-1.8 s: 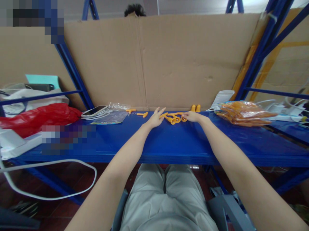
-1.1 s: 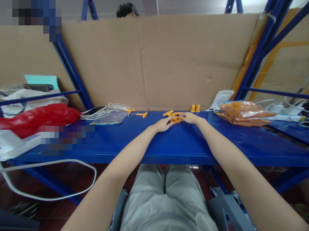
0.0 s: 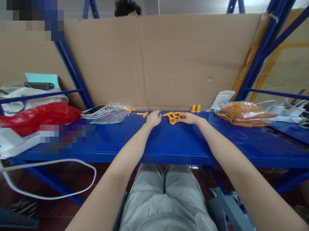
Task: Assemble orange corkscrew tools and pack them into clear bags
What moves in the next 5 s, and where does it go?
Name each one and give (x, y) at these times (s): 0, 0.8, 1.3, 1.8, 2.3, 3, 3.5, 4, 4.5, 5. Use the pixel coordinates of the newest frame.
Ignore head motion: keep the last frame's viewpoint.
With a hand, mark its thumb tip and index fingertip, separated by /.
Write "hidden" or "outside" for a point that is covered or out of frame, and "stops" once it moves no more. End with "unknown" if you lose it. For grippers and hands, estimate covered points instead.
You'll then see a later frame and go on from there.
orange T-handle corkscrew screw: (142, 114) (158, 118) (158, 119) (158, 118) (158, 117) (156, 111) (157, 111) (159, 112) stops
left hand: (160, 115)/(161, 113) (157, 116)/(156, 118) (158, 120)/(160, 118) (152, 113)/(157, 102) (152, 118)/(154, 116) (153, 117)/(154, 115) (157, 117)/(156, 116) (158, 118)/(157, 117) stops
right hand: (178, 120)/(176, 118) (179, 121)/(175, 118) (178, 121)/(175, 119) (179, 121)/(175, 118) (179, 121)/(176, 118) (180, 116)/(177, 118) (197, 115)/(194, 115) (188, 112)/(190, 109) (188, 111)/(189, 110) unknown

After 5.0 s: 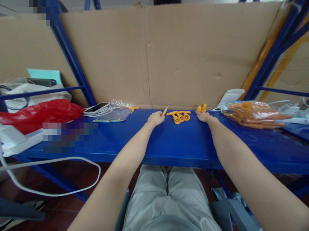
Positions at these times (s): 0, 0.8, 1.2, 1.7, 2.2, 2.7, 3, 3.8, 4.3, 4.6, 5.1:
orange corkscrew sleeve: (199, 109) (199, 111) (197, 111) (193, 109) (186, 112) (186, 112) (181, 112) stops
left hand: (163, 117)/(162, 116) (162, 117)/(163, 114) (162, 117)/(163, 113) (160, 116)/(162, 112) (161, 116)/(163, 112) (161, 115)/(163, 112) (164, 116)/(165, 112) stops

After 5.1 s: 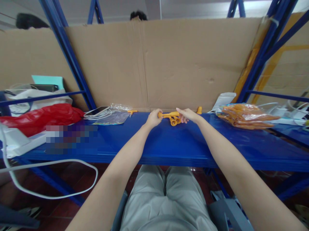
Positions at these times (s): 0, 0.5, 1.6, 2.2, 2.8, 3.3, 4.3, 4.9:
left hand: (161, 118)/(163, 114) (161, 118)/(162, 114) (162, 117)/(162, 113) (166, 119)/(166, 116) stops

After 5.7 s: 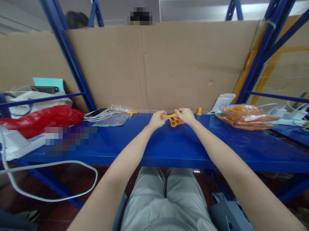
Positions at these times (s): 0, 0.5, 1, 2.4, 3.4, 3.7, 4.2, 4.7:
orange corkscrew sleeve: (174, 116) (174, 115) (175, 114) (165, 121) (168, 121) (167, 121) (165, 121) (164, 121)
left hand: (167, 118)/(167, 116) (168, 118)/(167, 115) (167, 116)/(167, 114) (161, 121)/(161, 111) (170, 125)/(174, 126) (168, 124)/(172, 125) (165, 122)/(168, 123) (161, 122)/(165, 120)
right hand: (176, 110)/(177, 117) (177, 108)/(178, 114) (178, 109)/(178, 116) (168, 120)/(168, 121) (181, 122)/(177, 123) (177, 122)/(173, 120) stops

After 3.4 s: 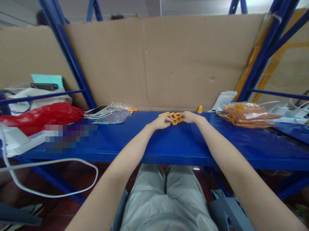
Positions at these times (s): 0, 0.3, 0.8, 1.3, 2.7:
left hand: (170, 123)/(175, 123) (168, 122)/(173, 123) (165, 120)/(168, 121) (161, 119)/(165, 118) (140, 117)/(132, 114)

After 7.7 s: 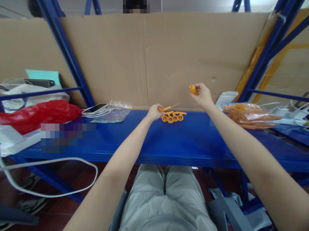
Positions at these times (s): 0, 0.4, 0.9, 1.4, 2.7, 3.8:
orange corkscrew sleeve: (194, 90) (185, 111) (184, 113) (184, 116) (177, 114) (178, 115)
right hand: (189, 93)/(191, 88) (185, 114)/(179, 110) (183, 116)/(178, 110) (183, 118)/(177, 113) (177, 115)/(179, 115) (180, 109)/(182, 120)

